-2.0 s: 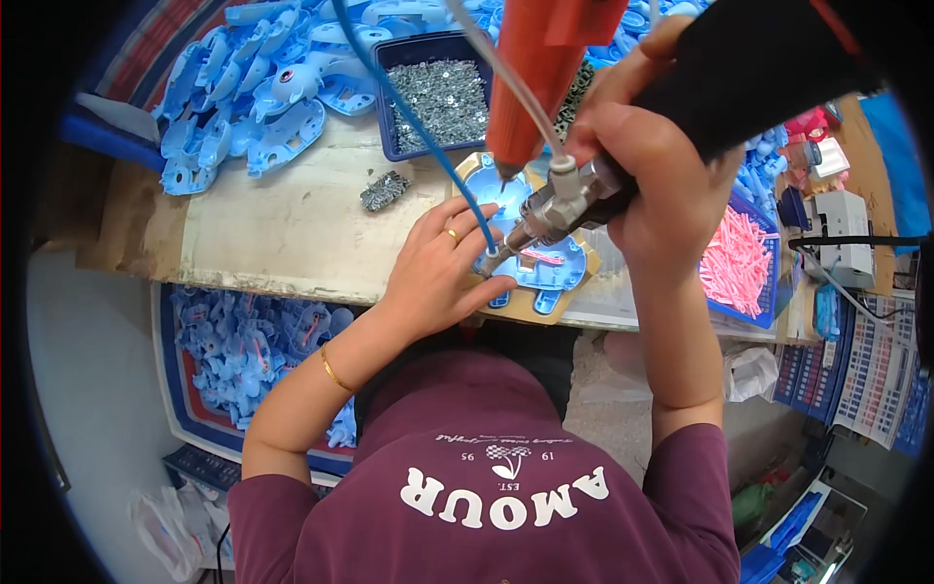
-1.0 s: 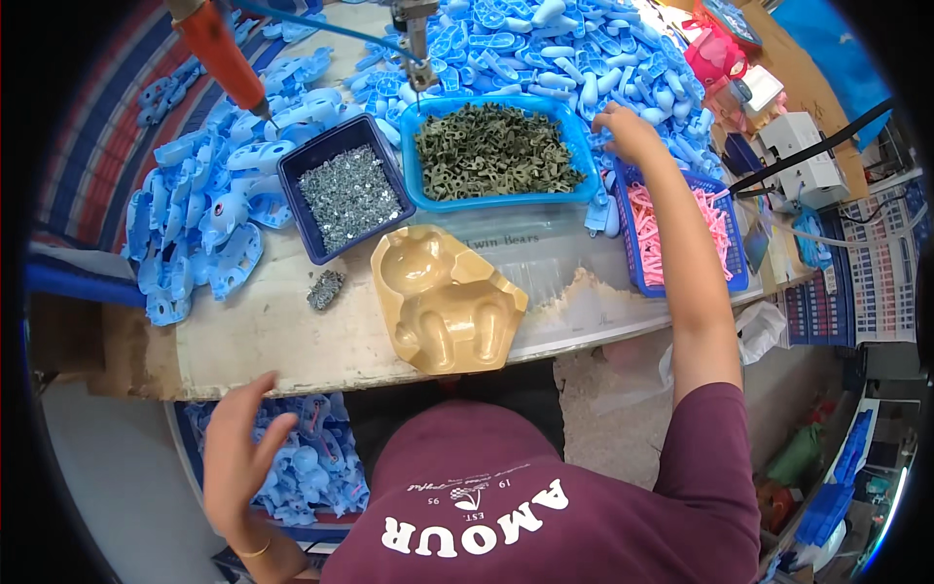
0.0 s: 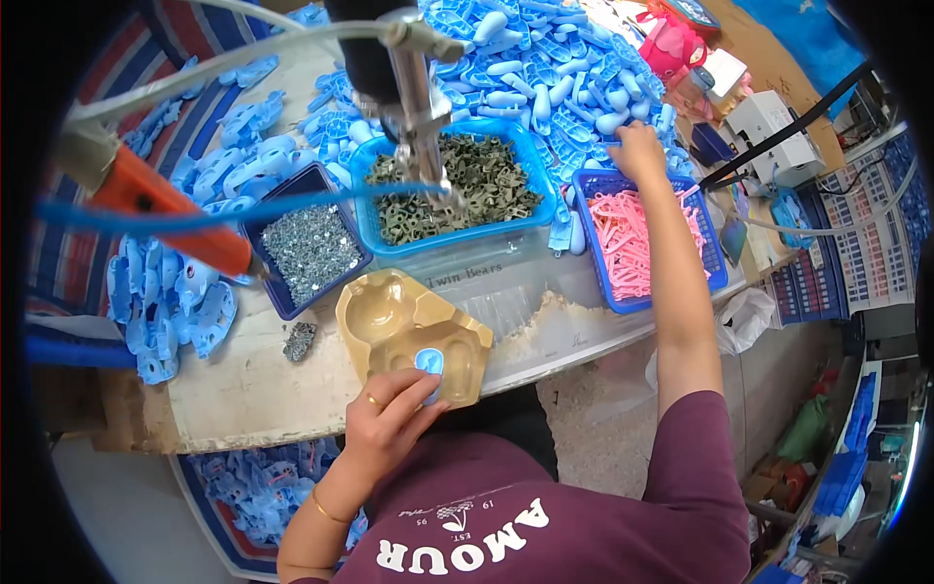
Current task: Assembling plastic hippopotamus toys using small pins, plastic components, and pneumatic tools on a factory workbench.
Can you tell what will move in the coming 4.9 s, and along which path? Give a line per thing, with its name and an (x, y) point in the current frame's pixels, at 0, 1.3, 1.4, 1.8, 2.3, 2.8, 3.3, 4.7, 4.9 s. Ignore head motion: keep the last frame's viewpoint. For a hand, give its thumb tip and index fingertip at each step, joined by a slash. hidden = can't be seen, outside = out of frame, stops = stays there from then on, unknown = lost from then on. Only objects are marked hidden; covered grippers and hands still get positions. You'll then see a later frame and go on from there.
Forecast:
blue hippo body shell: hidden (230, 234) (230, 232) (194, 246) (171, 270) (203, 344) (376, 391) (422, 327) (424, 324)
blue hippo body shell: hidden hidden hidden (190, 220) (209, 264) (222, 284) stops
small blue hippo leg: (429, 368) (410, 385) stops
small blue hippo leg: hidden (471, 364) (472, 364) (472, 363) (473, 362) (468, 364) hidden (460, 383) (460, 383)
left hand: (438, 403)/(435, 381) (214, 274)/(200, 242) (211, 273)/(200, 240) (151, 276)/(147, 259) (142, 280)/(131, 274) (150, 353)/(138, 346) (314, 378)/(305, 343) (449, 371)/(438, 325) (451, 373)/(443, 323)
right hand: (613, 146)/(619, 134) (461, 342)/(461, 322) (462, 340)/(462, 321) (457, 333)/(456, 321) (459, 335)/(460, 322) (452, 341)/(455, 329) (434, 425)/(367, 380) (476, 354)/(458, 319) (479, 192)/(482, 178)

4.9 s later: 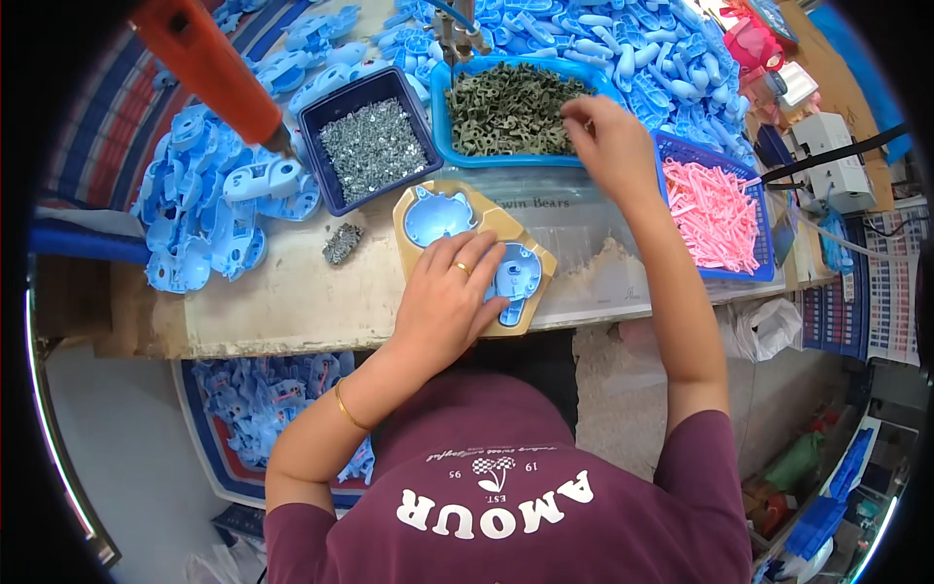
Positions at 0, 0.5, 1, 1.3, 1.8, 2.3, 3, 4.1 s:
small olive plastic linkage: hidden hidden hidden (567, 116) (491, 233) (475, 246) (477, 270) (450, 270)
pink plastic lever: hidden hidden hidden hidden hidden hidden (492, 270) (461, 278)
left hand: (498, 303)/(502, 248) (502, 296)/(498, 249) (501, 290)/(499, 250) (500, 273)/(502, 230) (498, 245)/(503, 221) (467, 237)/(478, 229) (478, 246)/(484, 250) (417, 251)/(426, 238)
right hand: (556, 129)/(560, 116) (550, 110)/(553, 104) (553, 117)/(552, 108) (568, 113)/(568, 109) (578, 221)/(570, 217) (714, 200)/(714, 193) (505, 281)/(507, 256) (469, 280)/(476, 270)

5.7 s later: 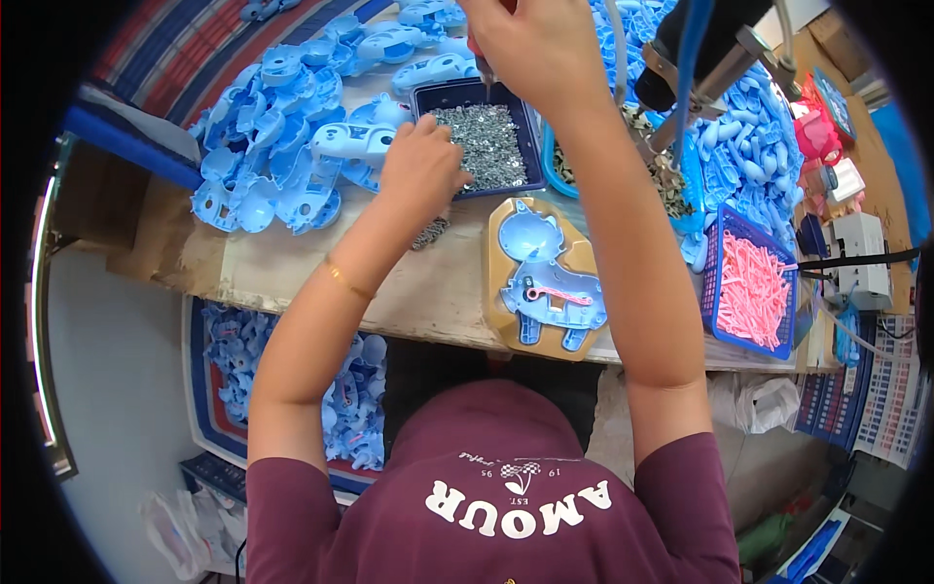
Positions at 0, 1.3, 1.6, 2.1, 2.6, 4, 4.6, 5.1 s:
orange electric screwdriver: (486, 36) (609, 103) (642, 122) (671, 155) (673, 201) (364, 19) stops
black pneumatic tool with metal nozzle: (700, 51) (700, 51) (700, 51) (700, 51) (700, 51) (637, 72) (692, 159) (705, 147)
left hand: (460, 174)/(450, 164) (534, 252)/(514, 242) (551, 276)/(537, 264) (564, 312)/(555, 287) (557, 329)/(567, 304) (510, 329)/(526, 303) stops
right hand: outside (538, 128)/(520, 87) (564, 169)/(541, 124) (589, 212)/(563, 161) (607, 230)/(607, 203) unknown

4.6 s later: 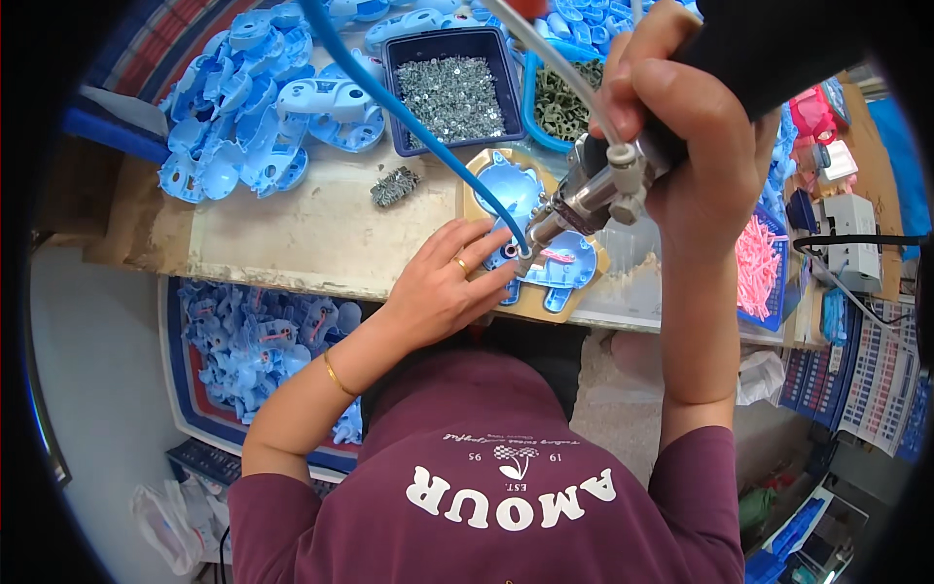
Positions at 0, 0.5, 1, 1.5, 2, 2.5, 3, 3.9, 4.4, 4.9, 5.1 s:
black pneumatic tool with metal nozzle: (693, 109) (708, 98) (698, 94) outside stops
blue hippo body shell: (537, 245) (535, 244) (538, 243) (355, 349) hidden hidden hidden hidden hidden hidden hidden
blue hippo body shell: (325, 98) (325, 98) (325, 98) (325, 98) (325, 98) (325, 98) (325, 98) (325, 98) (325, 98) (325, 82) (259, 75)
small blue hippo leg: (509, 293) (509, 293) (509, 293) (335, 404) hidden hidden hidden hidden hidden hidden hidden
small blue hippo leg: (556, 299) (556, 299) (556, 299) (404, 381) hidden hidden hidden hidden hidden hidden hidden
small blue hippo leg: hidden hidden hidden hidden hidden (612, 177) (527, 220) (511, 260) (509, 280) stops
small blue hippo leg: hidden hidden hidden hidden hidden hidden (742, 135) (560, 284) stops
pink plastic lever: (552, 257) (552, 257) (552, 257) (380, 354) hidden hidden hidden hidden hidden hidden hidden
left hand: (497, 294)/(510, 269) (495, 294)/(509, 269) (503, 293)/(513, 271) (312, 388)/(303, 363) (376, 338)/(381, 275) (578, 252)/(632, 218) (504, 266)/(522, 237) (497, 313)/(521, 280) (412, 230)/(422, 194) (276, 96)/(283, 70) (226, 110)/(220, 96)
right hand: (632, 58)/outside (663, 25)/outside (668, 13)/outside (746, 99)/(737, 92) (706, 166)/(698, 153) (604, 195)/(588, 161) (731, 133)/(738, 124) (567, 284)/(563, 255) (583, 269)/(581, 248) (573, 266)/(568, 252) (564, 266)/(559, 254)

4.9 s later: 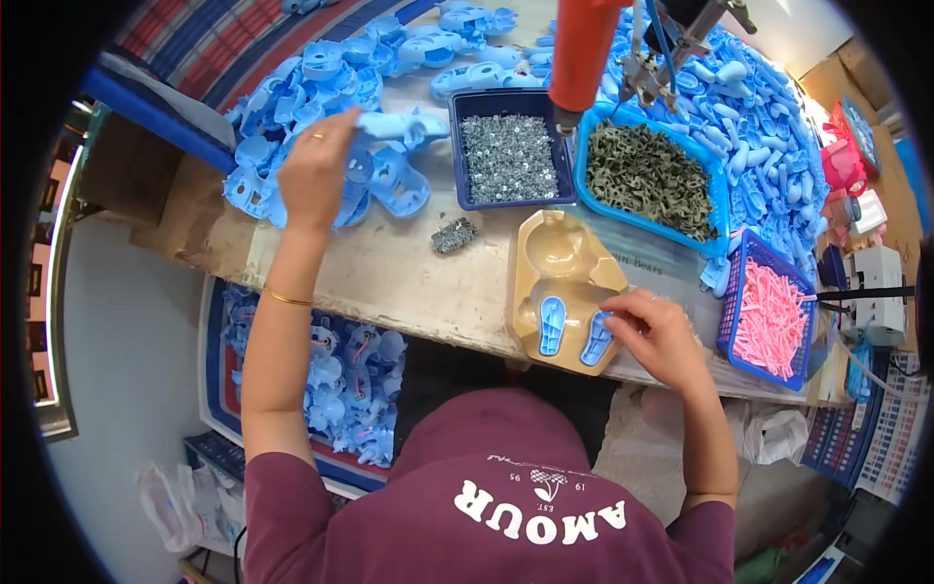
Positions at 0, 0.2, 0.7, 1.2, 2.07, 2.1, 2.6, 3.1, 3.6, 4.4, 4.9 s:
blue hippo body shell: (397, 127) (335, 110) (540, 280) (576, 296) stops
small olive plastic linkage: hidden hidden hidden hidden hidden hidden hidden (670, 211) (583, 271) (581, 295) (581, 298)
left hand: (349, 132)/(357, 108) (300, 137)/(295, 122) (545, 326)/(526, 277) (537, 346)/(541, 332) (579, 342)/(601, 289) (579, 343)/(601, 290) (575, 342)/(596, 291) (602, 316)/(617, 259) (586, 278)/(594, 267) (585, 272)/(584, 281) (584, 281)/(583, 290)
right hand: (611, 324)/(608, 310) (603, 323)/(599, 312) (555, 358)/(579, 287) (618, 339)/(611, 276) (606, 350)/(615, 300) (605, 350)/(614, 300) (671, 201)/(676, 196) (676, 204)/(665, 203) (760, 283)/(765, 277) (612, 318)/(607, 303) (606, 316)/(607, 308)

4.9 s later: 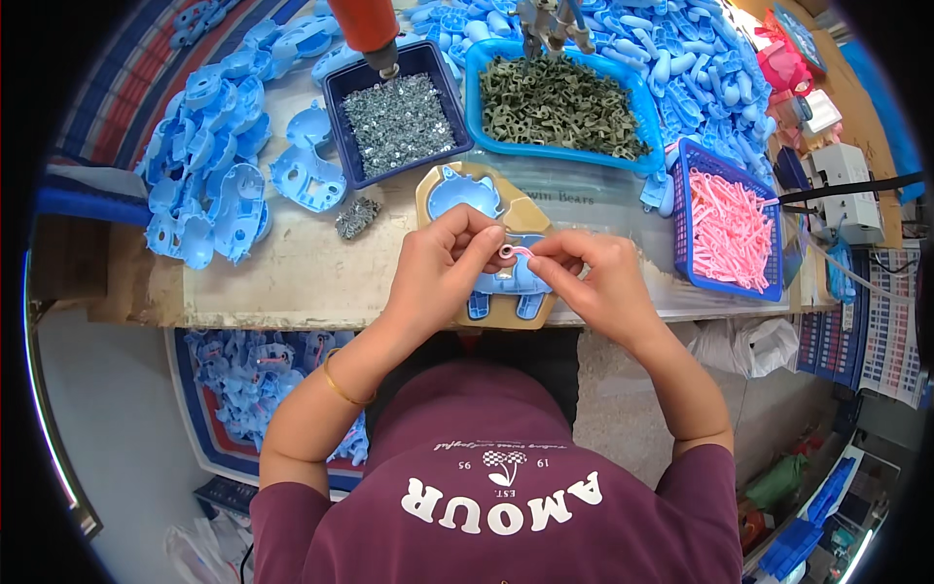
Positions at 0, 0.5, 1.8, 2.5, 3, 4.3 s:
orange electric screwdriver: (365, 23) (365, 23) (365, 23) (253, 14) (437, 30) (593, 62)
small olive plastic linkage: (502, 250) (495, 271) (475, 261) (474, 257) (474, 257) hidden
pink plastic lever: (521, 251) (509, 272) (505, 260) stops
left hand: (497, 231)/(501, 240) (490, 246)/(495, 255) (474, 307)/(478, 274) (365, 158)/(364, 153) (403, 158)/(393, 138) (514, 234)/(504, 224)
right hand: (533, 264)/(534, 254) (521, 279)/(512, 262) (536, 268)/(540, 259) unknown

